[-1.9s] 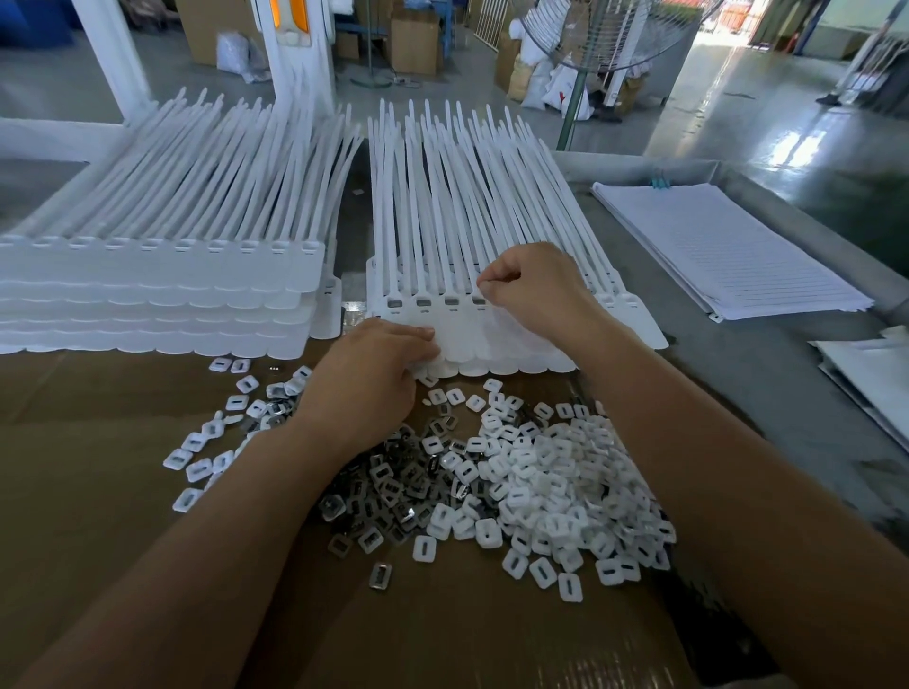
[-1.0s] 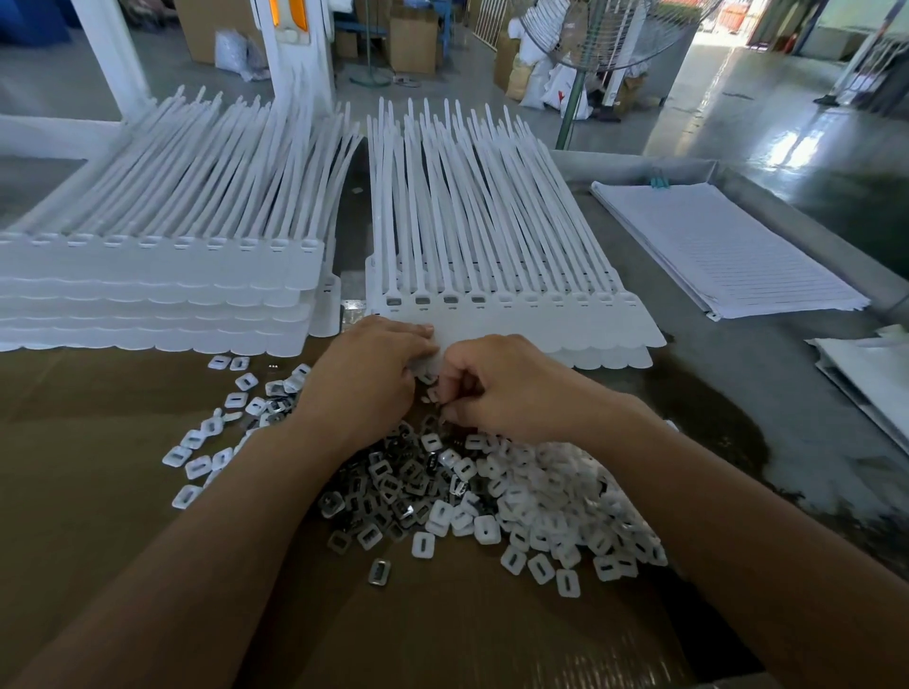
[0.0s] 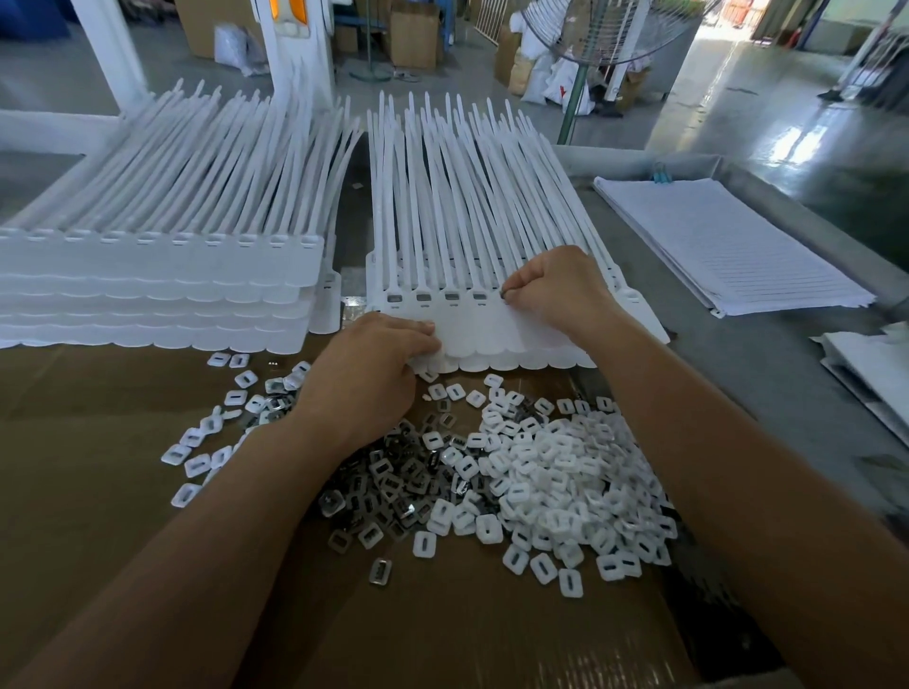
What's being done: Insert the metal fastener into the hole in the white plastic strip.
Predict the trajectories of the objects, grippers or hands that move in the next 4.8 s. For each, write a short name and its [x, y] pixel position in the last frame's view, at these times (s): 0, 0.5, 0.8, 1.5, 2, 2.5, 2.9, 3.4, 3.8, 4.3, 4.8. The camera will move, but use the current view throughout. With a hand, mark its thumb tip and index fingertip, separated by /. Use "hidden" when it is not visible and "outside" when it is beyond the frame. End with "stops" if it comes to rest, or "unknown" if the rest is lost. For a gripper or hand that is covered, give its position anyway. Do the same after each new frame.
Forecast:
small metal fastener: hidden hidden hidden hidden [506, 304] [529, 293] stops
right hand: [505, 290]/[498, 287] [549, 289]/[503, 278] [530, 282]/[502, 272] [437, 411]/[423, 404] [498, 304]/[489, 297] [528, 283]/[517, 282] [526, 285]/[523, 280] [483, 324]/[477, 317] [431, 404]/[409, 392] [433, 407]/[423, 407] [523, 297]/[509, 288]

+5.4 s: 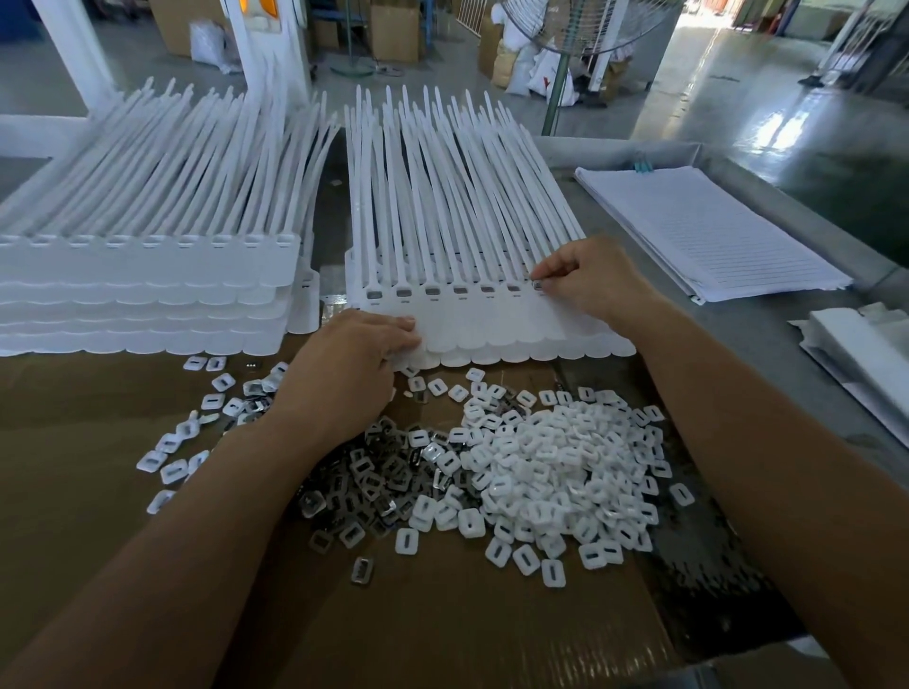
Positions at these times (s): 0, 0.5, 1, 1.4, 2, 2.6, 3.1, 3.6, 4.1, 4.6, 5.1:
right hand: [537, 280]/[525, 274] [545, 280]/[522, 273] [564, 257]/[551, 245] [538, 270]/[535, 273] [472, 335]/[475, 331] [425, 421]/[432, 419] [491, 355]/[497, 330] [566, 272]/[553, 266] [558, 281]/[546, 278] [550, 268]/[546, 264] [427, 389]/[404, 390]

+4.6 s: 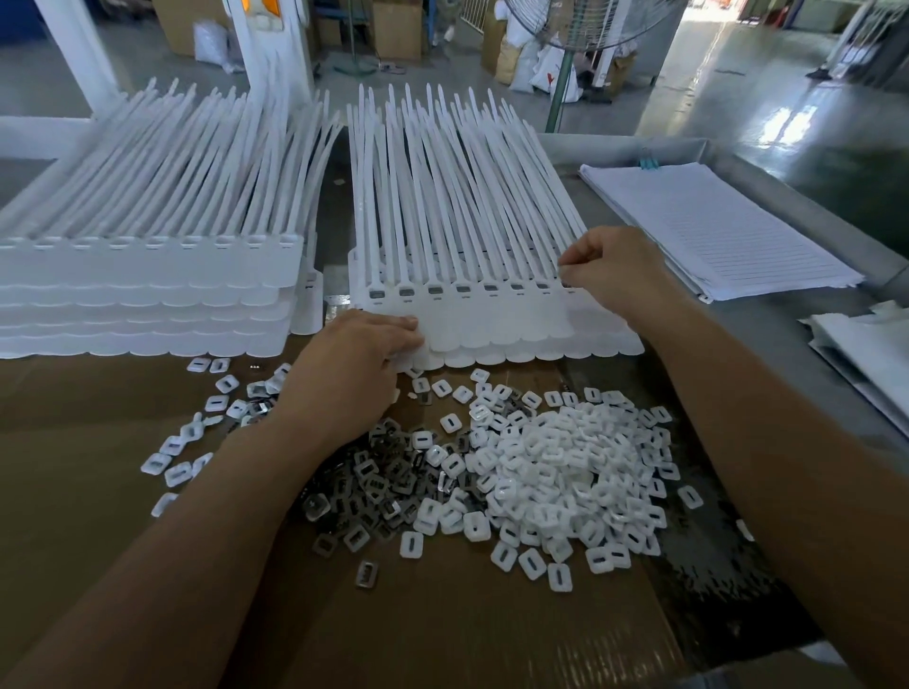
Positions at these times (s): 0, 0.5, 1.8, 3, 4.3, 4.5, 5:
small metal fastener: hidden hidden [552, 287] [590, 285] stops
right hand: [557, 267]/[553, 263] [432, 390]/[410, 390] [548, 285]/[545, 284] [591, 278]/[582, 278] [505, 310]/[504, 312] [430, 400]/[428, 397] [410, 415]/[398, 418]

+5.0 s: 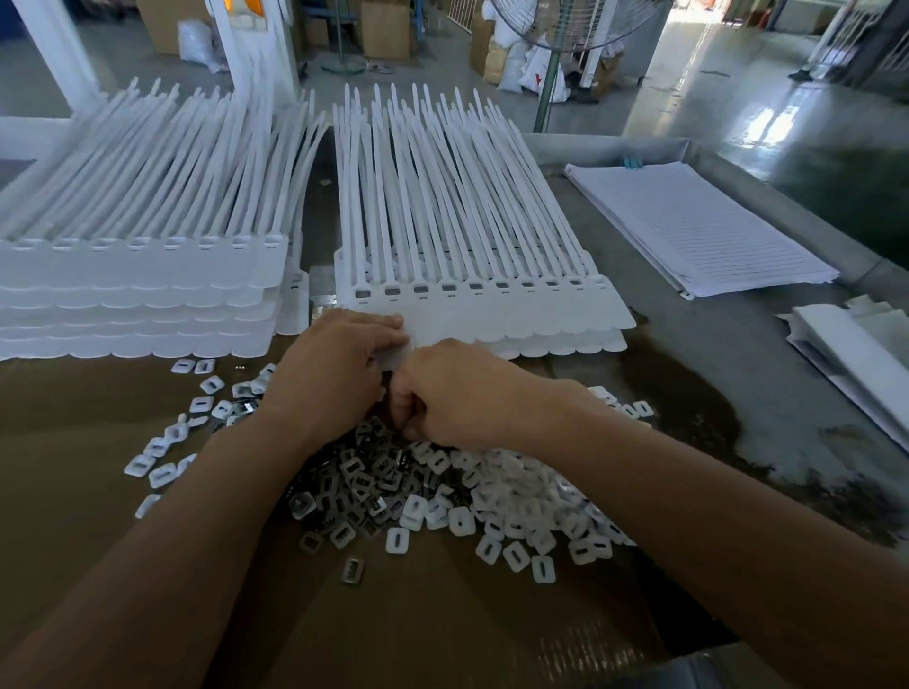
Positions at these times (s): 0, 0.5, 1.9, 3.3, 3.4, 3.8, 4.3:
right hand: [396, 413]/[385, 416] [409, 408]/[382, 392] [596, 274]/[584, 274] [627, 280]/[595, 263] [626, 272]/[605, 248] [529, 350]/[526, 350] [511, 379]/[510, 387]

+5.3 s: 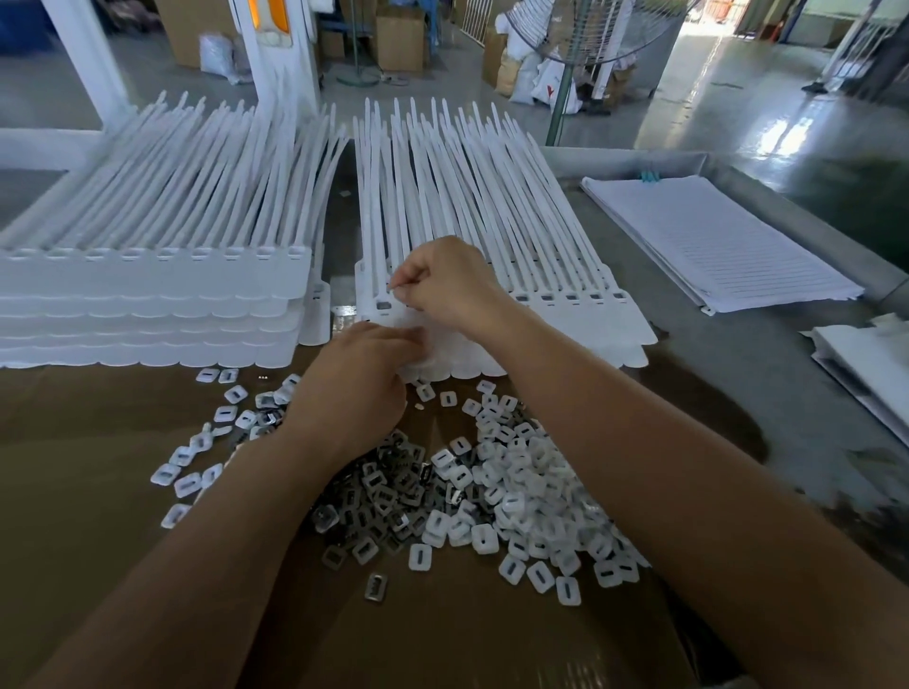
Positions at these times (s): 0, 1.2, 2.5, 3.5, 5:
white plastic slotted cap: hidden hidden hidden [492, 365] [414, 300]
right hand: [397, 287]/[387, 284] [384, 293]/[385, 284] [415, 278]/[416, 286] [488, 362]/[488, 366] [408, 293]/[410, 279]

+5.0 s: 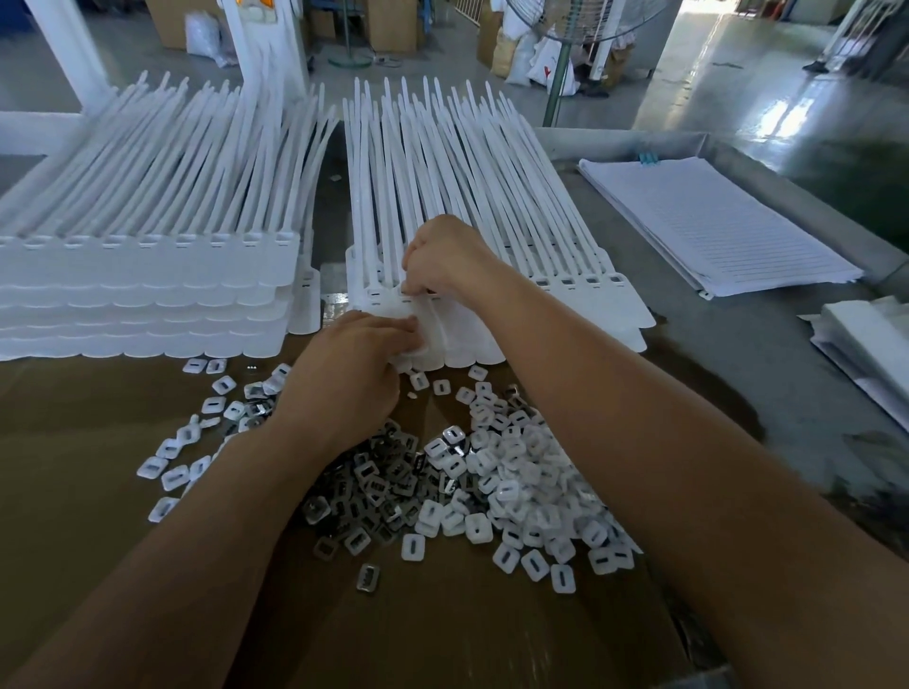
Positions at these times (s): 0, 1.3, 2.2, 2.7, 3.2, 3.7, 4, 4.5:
white plastic slotted cap: hidden [527, 363] [431, 288] stops
right hand: [400, 280]/[402, 267] [517, 366]/[512, 364] [435, 277]/[430, 288] [437, 272]/[436, 267] [449, 272]/[446, 267] [550, 384]/[548, 380] [556, 395]/[542, 384] [541, 333]/[545, 343]

